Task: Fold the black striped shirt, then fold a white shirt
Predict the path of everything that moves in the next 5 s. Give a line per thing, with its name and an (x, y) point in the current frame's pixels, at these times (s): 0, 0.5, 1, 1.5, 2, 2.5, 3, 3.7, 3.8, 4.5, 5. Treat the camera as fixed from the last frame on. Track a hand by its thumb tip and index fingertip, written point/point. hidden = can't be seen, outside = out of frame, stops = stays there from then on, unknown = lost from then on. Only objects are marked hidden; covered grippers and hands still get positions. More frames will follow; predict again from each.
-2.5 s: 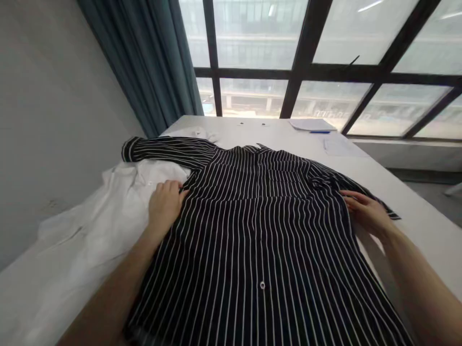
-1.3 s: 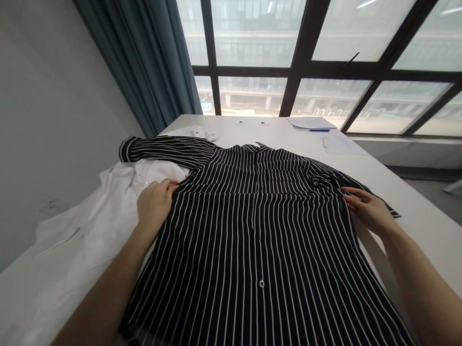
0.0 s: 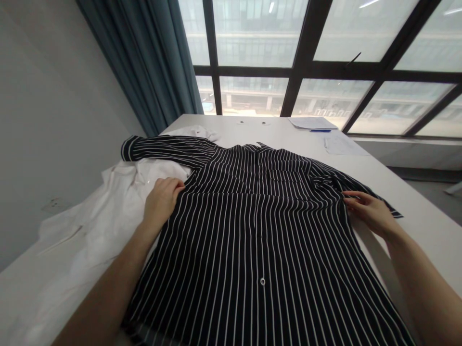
black striped shirt: (258, 233) (258, 232) (258, 233) (258, 234) (260, 237) (258, 240) (258, 231) (264, 225) (264, 225) (266, 228) (266, 230)
left hand: (183, 187)/(184, 188) (177, 185)/(178, 188) (183, 188)/(185, 183) (215, 229)/(223, 218) outside/(227, 319) (209, 344)/(202, 344) (254, 187)/(254, 177) (246, 173)/(244, 167) (248, 175)/(246, 168) (272, 198)/(271, 189) (270, 213)/(269, 197)
right hand: (342, 201)/(342, 195) (343, 201)/(342, 197) (332, 200)/(334, 192) (312, 225)/(306, 210) (314, 327)/(297, 291) (310, 342)/(312, 345) (272, 184)/(271, 177) (295, 176)/(294, 173) (299, 178)/(298, 175) (321, 207)/(322, 195) (321, 254)/(316, 232)

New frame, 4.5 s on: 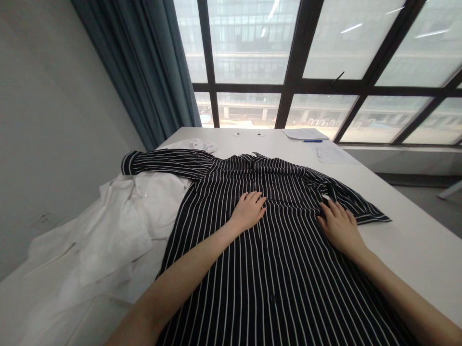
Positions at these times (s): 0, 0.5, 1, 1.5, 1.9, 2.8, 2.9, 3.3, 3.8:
left hand: (269, 209)/(268, 199) (267, 223)/(266, 207) (295, 207)/(296, 200) (305, 209)/(298, 192) (303, 225)/(299, 208) (217, 198)/(217, 187) (212, 197)/(214, 187) (244, 243)/(251, 225) (214, 273)/(223, 247)
right hand: (317, 217)/(317, 204) (319, 266)/(313, 242) (313, 246)/(307, 231) (338, 272)/(335, 249) (308, 205)/(300, 199) (298, 206)/(294, 197) (299, 206)/(296, 197) (282, 239)/(274, 222) (329, 257)/(322, 237)

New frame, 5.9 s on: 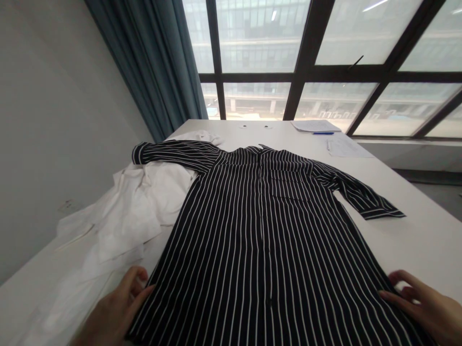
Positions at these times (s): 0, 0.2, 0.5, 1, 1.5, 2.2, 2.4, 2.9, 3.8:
right hand: (379, 293)/(390, 288) (378, 283)/(389, 283) (317, 228)/(316, 228) (278, 191)/(275, 184) (278, 182)/(275, 175) (275, 184)/(275, 179) (281, 168)/(281, 169) (298, 168)/(303, 165) (273, 157)/(278, 154)

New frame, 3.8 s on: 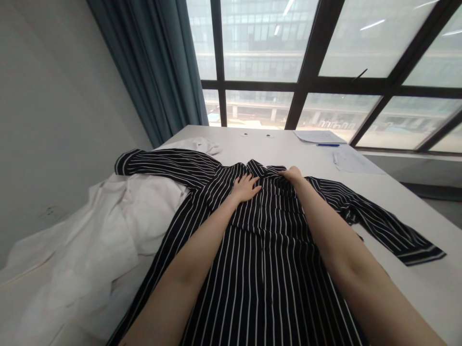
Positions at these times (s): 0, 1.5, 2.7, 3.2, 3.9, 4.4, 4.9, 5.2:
left hand: (260, 185)/(258, 177) (265, 183)/(271, 174) (265, 180)/(269, 170) (264, 180)/(267, 169) (262, 180)/(264, 174) (256, 173)/(253, 163) (247, 159)/(251, 151) (247, 169)/(252, 170)

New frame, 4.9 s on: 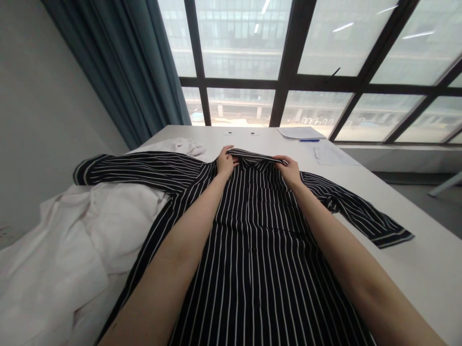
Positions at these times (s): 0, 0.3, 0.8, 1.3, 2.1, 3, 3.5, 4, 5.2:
left hand: (231, 159)/(234, 150) (231, 169)/(236, 169) (233, 177)/(236, 179) (239, 182)/(237, 174) (249, 186)/(246, 176) (244, 179)/(240, 170) (220, 173)/(213, 169) (244, 182)/(239, 172) unknown
right hand: (276, 165)/(272, 160) (274, 175)/(275, 176) (281, 179)/(278, 176) (264, 183)/(263, 177) (265, 183)/(261, 177) (260, 181)/(259, 174) (261, 181)/(262, 173) (271, 178)/(274, 171) (367, 183)/(367, 180)

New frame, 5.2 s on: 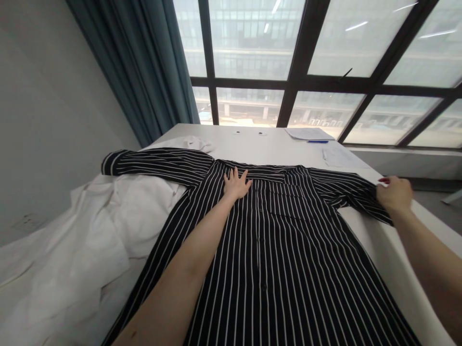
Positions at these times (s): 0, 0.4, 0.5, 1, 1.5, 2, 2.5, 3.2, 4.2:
right hand: (376, 186)/(376, 183) (343, 182)/(342, 179) (330, 180)/(329, 175) (290, 186)/(290, 179) (291, 187)/(288, 181) (280, 197)/(276, 189) stops

